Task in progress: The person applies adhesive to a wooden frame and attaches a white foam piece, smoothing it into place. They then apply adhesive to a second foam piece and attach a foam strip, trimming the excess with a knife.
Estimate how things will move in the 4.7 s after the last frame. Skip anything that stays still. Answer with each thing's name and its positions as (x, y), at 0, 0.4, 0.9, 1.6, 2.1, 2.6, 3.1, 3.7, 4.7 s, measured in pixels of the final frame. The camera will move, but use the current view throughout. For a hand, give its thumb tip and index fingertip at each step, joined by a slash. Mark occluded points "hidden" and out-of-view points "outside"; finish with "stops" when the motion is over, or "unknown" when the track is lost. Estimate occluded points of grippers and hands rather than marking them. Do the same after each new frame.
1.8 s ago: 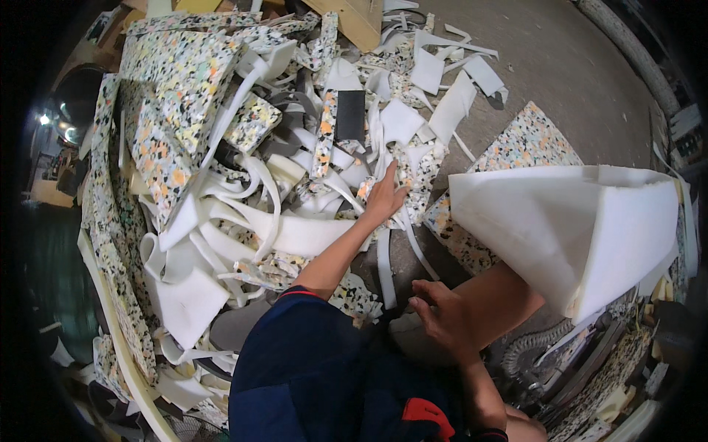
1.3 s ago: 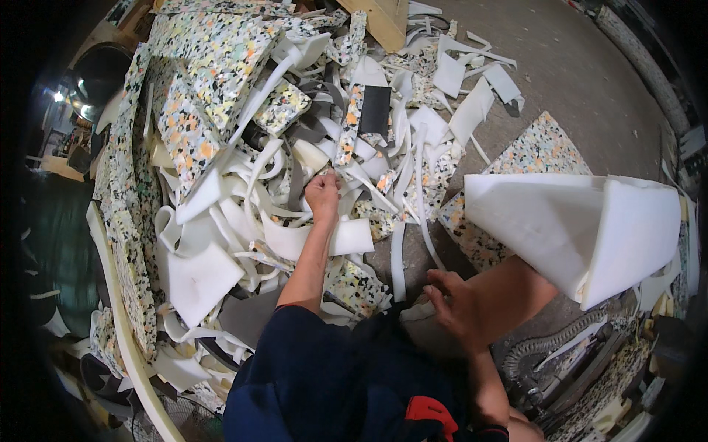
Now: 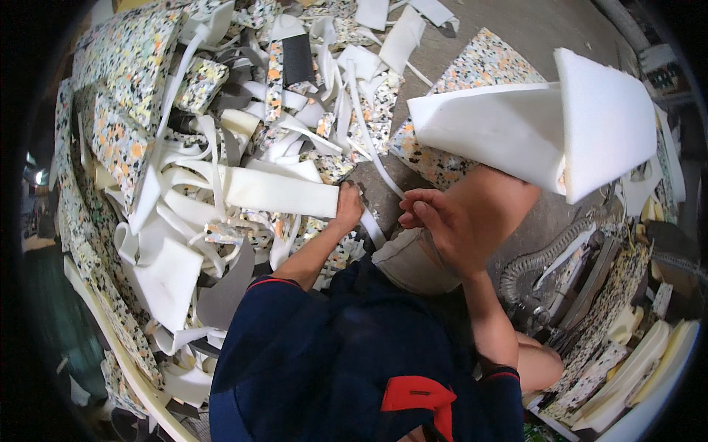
narrow white foam strip: (371, 227) (350, 169) (369, 164) (533, 108) (560, 105) (560, 112) (556, 96) (547, 97) (538, 89)
left hand: (362, 199)/(360, 184) (304, 131)/(308, 121) (285, 118)/(285, 101) (502, 150)/(503, 137) (519, 133)/(518, 124) (525, 131)/(519, 126) (524, 128)/(518, 123) (521, 128)/(516, 124) (531, 133)/(526, 128)
right hand: (418, 208)/(406, 200) (385, 213)/(397, 172) (426, 219)/(425, 194) (513, 218)/(493, 225) (528, 208)/(508, 221) (527, 207)/(506, 220) (526, 205)/(504, 212) (525, 203)/(504, 213) (530, 204)/(513, 215)

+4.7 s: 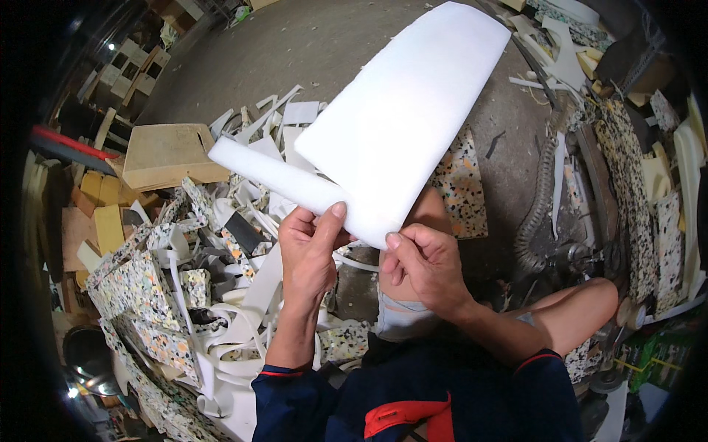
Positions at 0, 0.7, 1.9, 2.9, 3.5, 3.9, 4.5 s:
large curved white foam piece: (403, 110) (400, 109) (402, 103) (400, 106) (401, 106) (405, 107) (405, 91)
left hand: (337, 204)/(343, 196) (343, 200)/(350, 196) (344, 203)/(357, 200) (339, 213)/(362, 216) (299, 211)/(338, 205) (334, 219)/(357, 225) (365, 238)/(368, 233)
right hand: (391, 239)/(386, 257) (372, 292)/(376, 212) (374, 282)/(364, 184) (397, 280)/(387, 181) (393, 270)/(387, 170) (525, 237)/(525, 223) (390, 260)/(383, 185)

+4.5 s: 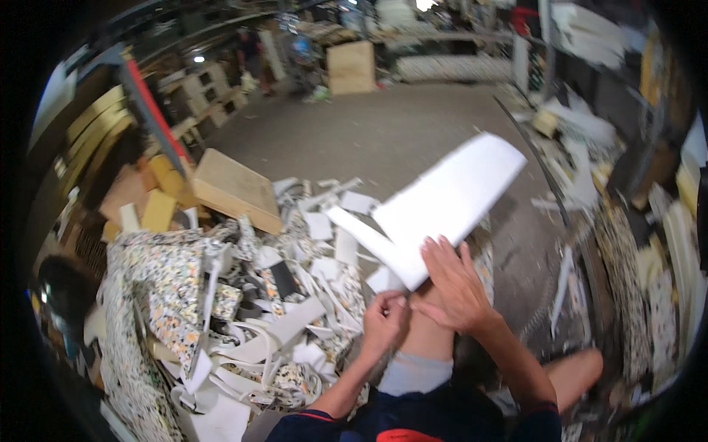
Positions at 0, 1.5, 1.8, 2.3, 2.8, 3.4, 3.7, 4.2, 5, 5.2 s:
large curved white foam piece: (448, 199) (447, 202) (447, 202) (447, 202) (447, 210) (439, 219) stops
long knife with wooden handle: hidden (501, 407) (505, 411) (517, 419) (539, 434) (454, 386) (466, 356) (473, 328) (446, 312) (438, 335)
left hand: (398, 297)/(400, 296) (354, 261)/(353, 261) (352, 267)/(353, 267) (366, 244)/(377, 256) (370, 240)/(376, 253) (359, 256)/(363, 274) (389, 282)/(390, 290) (414, 285)/(417, 290) (415, 292)/(416, 299) (403, 286)/(405, 293)
right hand: (417, 306)/(425, 251) (494, 422)/(492, 428) (480, 426)/(485, 425) outside/(499, 438) outside/(539, 421) outside/(472, 414) (492, 390)/(482, 365) (490, 349)/(480, 325) (455, 330)/(450, 308) (444, 354)/(444, 333)

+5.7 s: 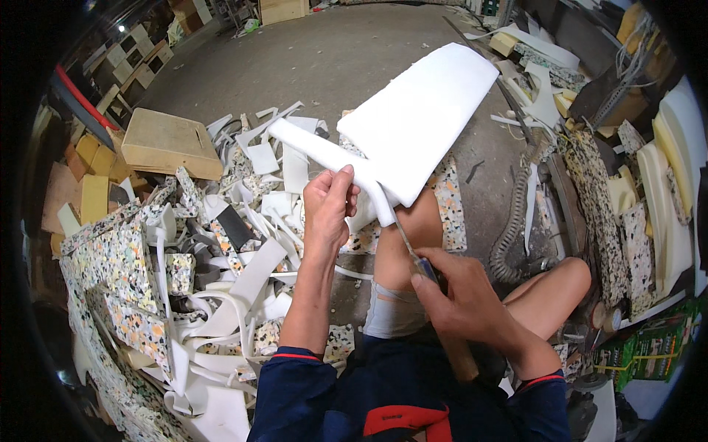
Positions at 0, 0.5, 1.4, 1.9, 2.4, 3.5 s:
large curved white foam piece: (416, 119) (420, 118) (420, 118) (409, 123) (400, 124) (407, 132)
narrow white foam strip: (333, 157) (309, 175) hidden hidden hidden hidden
long knife with wooden handle: (418, 263) (397, 217) (514, 138) (505, 193) (486, 202) (463, 170)
left hand: (348, 166)/(352, 177) (310, 176)/(318, 186) (344, 208)/(345, 200) (384, 216)/(363, 187) (380, 249)/(376, 249) (398, 207)/(401, 202)
right hand: (418, 280)/(419, 263) (405, 248)/(405, 239) (502, 151)/(503, 149) (499, 201)/(499, 185) (511, 204)/(500, 193) (499, 162)/(486, 152)

